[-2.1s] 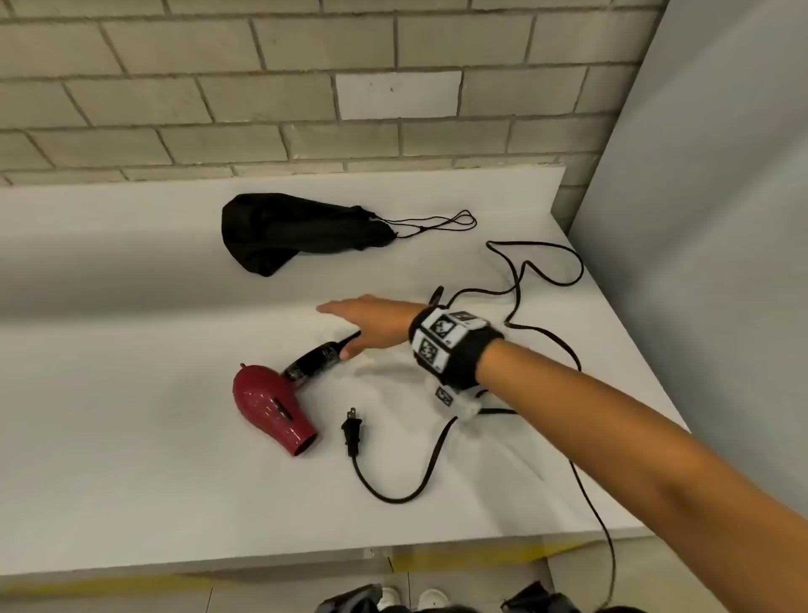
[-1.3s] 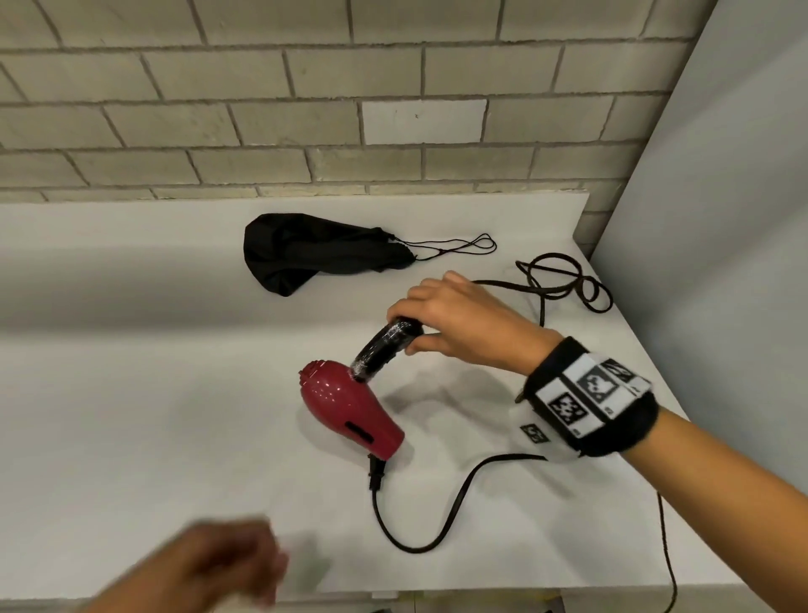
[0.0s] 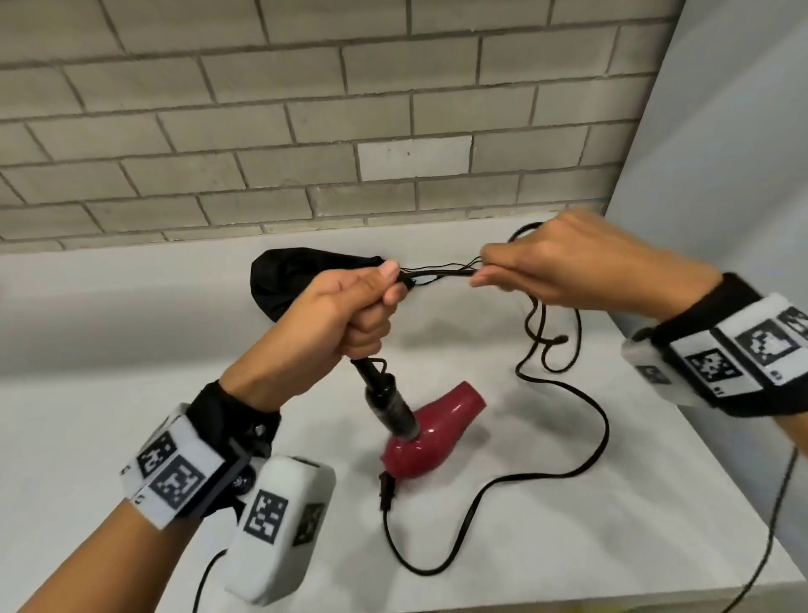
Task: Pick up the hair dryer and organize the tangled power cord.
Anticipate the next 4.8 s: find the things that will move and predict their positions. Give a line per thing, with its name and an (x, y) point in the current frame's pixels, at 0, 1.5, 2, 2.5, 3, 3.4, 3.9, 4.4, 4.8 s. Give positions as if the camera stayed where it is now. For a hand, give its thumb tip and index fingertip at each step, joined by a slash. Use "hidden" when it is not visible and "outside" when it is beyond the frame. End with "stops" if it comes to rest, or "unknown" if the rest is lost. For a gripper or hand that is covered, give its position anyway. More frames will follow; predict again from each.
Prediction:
red hair dryer with black cord: (424, 435) (357, 438) (388, 483) (398, 469) (399, 466) (402, 457) (377, 460) (391, 471) (399, 459)
left hand: (400, 268)/(394, 308) (298, 249)/(290, 292) (382, 287)/(379, 315) (421, 301)/(436, 342) (432, 304)/(438, 345) (424, 299)/(418, 331) (381, 282)/(381, 308) (435, 295)/(439, 322) (442, 319)/(462, 345)
right hand: (474, 275)/(500, 278) (621, 319)/(614, 364) (525, 415)/(528, 423) (447, 301)/(460, 313) (486, 276)/(502, 298) (573, 312)/(567, 315) (585, 427)/(580, 427) (415, 439)/(407, 436) (432, 321)/(416, 314)

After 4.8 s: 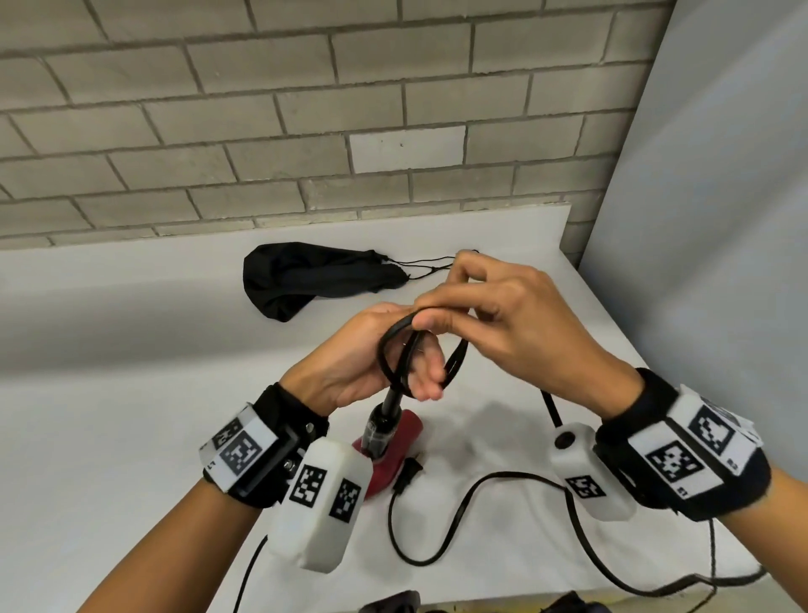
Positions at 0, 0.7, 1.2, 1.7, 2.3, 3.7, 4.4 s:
red hair dryer with black cord: (388, 452) (371, 437) (378, 455) (376, 460) (380, 467) (376, 465) (390, 482)
left hand: (432, 310)/(453, 338) (373, 282)/(357, 316) (379, 270)/(367, 304) (369, 272)/(363, 303) (416, 281)/(417, 316) (376, 275)/(368, 315) (410, 299)/(397, 337)
right hand: (421, 313)/(404, 306) (628, 266)/(664, 272) (564, 394)/(548, 291) (556, 408)/(537, 395) (444, 353)/(416, 383) (627, 235)/(674, 228) (499, 300)/(499, 281)

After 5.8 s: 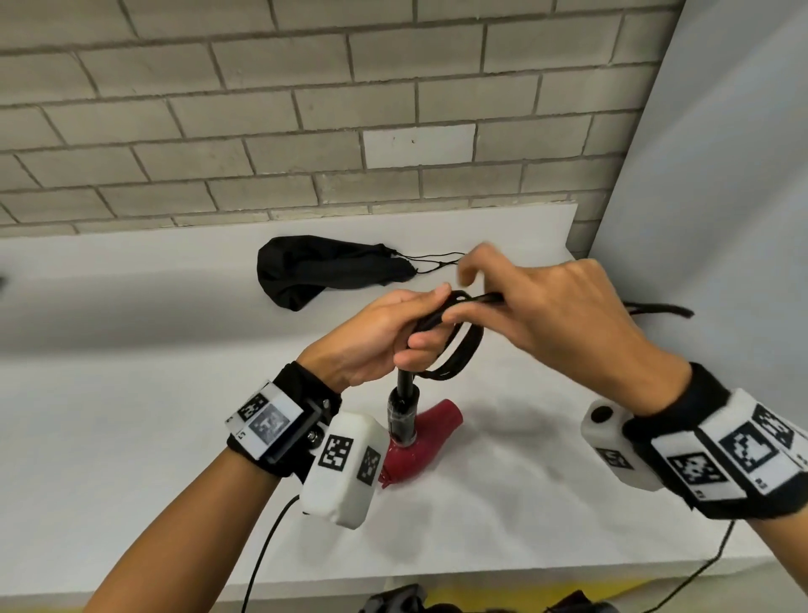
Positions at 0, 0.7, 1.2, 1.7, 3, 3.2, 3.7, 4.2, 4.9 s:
red hair dryer with black cord: (413, 442) (399, 447) (396, 442) (394, 441) (416, 442) (417, 441) (348, 413) (390, 436) (416, 431)
left hand: (454, 289)/(453, 327) (438, 304)/(428, 341) (410, 276)/(409, 310) (393, 270)/(397, 303) (450, 324)/(460, 339) (466, 295)/(480, 344) (403, 280)/(407, 327) (388, 253)/(407, 280) (450, 267)/(474, 295)
right hand: (446, 309)/(460, 287) (677, 218)/(696, 217) (538, 409)/(531, 341) (541, 355)/(526, 345) (424, 340)/(445, 322) (448, 306)/(447, 294) (607, 257)/(620, 268) (573, 314)/(569, 308) (450, 360)/(450, 357)

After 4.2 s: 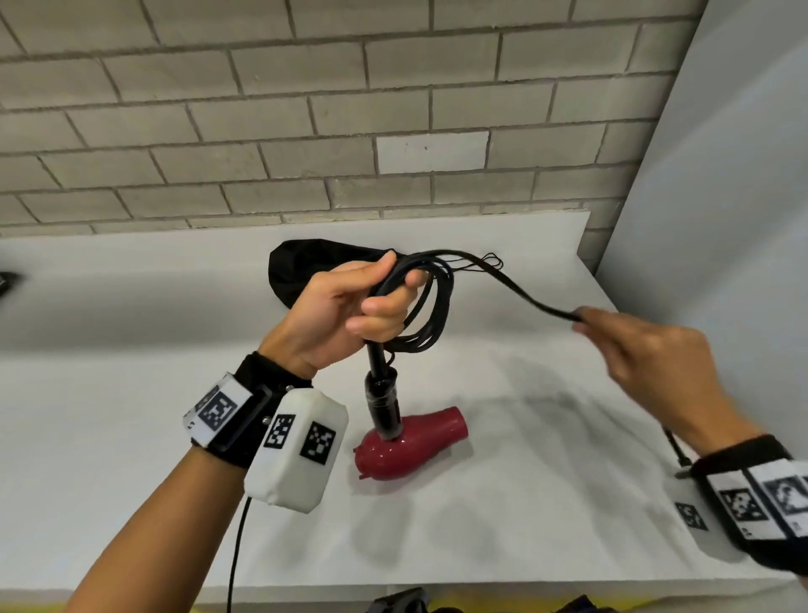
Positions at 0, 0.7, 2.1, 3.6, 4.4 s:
red hair dryer with black cord: (400, 442) (427, 439) (440, 446) (438, 402) (469, 443)
left hand: (403, 260)/(421, 287) (464, 274)/(488, 303) (500, 280)/(497, 315) (467, 248)/(454, 275) (502, 269)/(503, 281)
right hand: (587, 324)/(582, 318) (463, 368)/(462, 365) (496, 309)/(490, 298) (524, 366)/(521, 379) (559, 291)/(552, 280)

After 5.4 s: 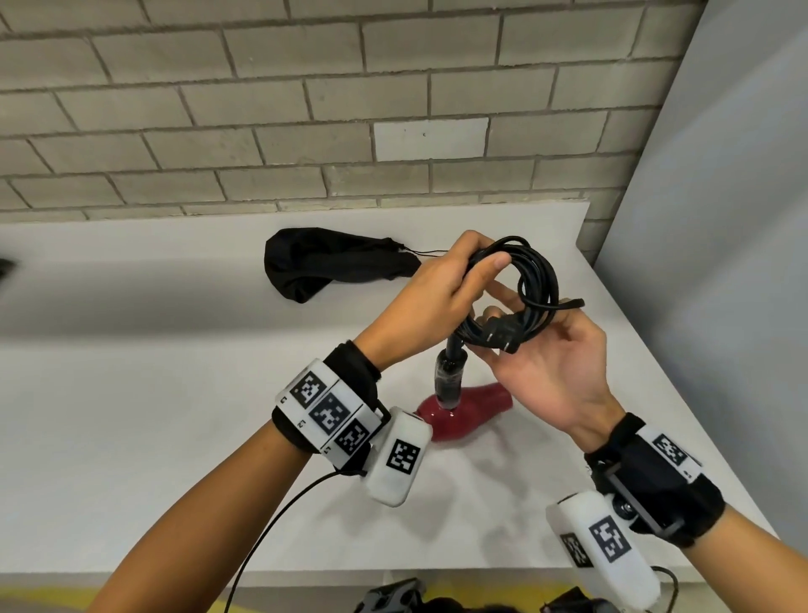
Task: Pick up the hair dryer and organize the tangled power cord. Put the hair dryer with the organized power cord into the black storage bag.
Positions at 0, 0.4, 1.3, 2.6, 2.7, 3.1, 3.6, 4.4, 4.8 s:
red hair dryer with black cord: (458, 409) (444, 398) (444, 396) (485, 349) hidden hidden hidden (508, 311) (508, 311)
left hand: (503, 253)/(493, 266) (502, 253)/(489, 259) (508, 271)/(497, 268) (438, 365)/(432, 327) unknown
right hand: (530, 306)/(481, 285) (492, 281)/(497, 302) (532, 377)/(514, 373) (498, 317)/(478, 279) unknown

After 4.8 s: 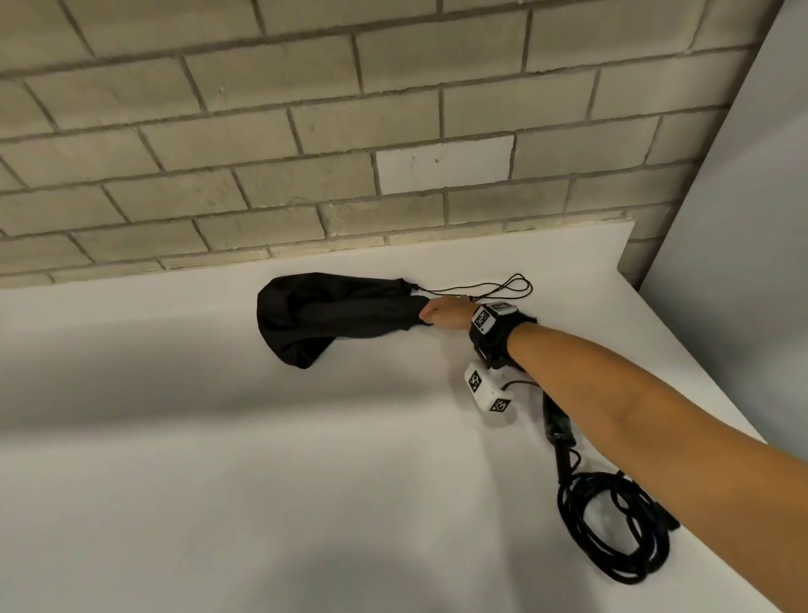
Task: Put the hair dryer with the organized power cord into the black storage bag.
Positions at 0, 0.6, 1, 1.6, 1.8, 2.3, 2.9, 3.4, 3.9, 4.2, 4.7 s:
red hair dryer with black cord: (552, 399) (552, 399) (552, 399) (552, 399) (552, 399) (552, 399) (552, 399) (552, 399) (552, 399) (576, 395) (500, 592)
black drawstring storage bag: hidden hidden hidden hidden (375, 529) (394, 512) (380, 454) (371, 468) (387, 467) stops

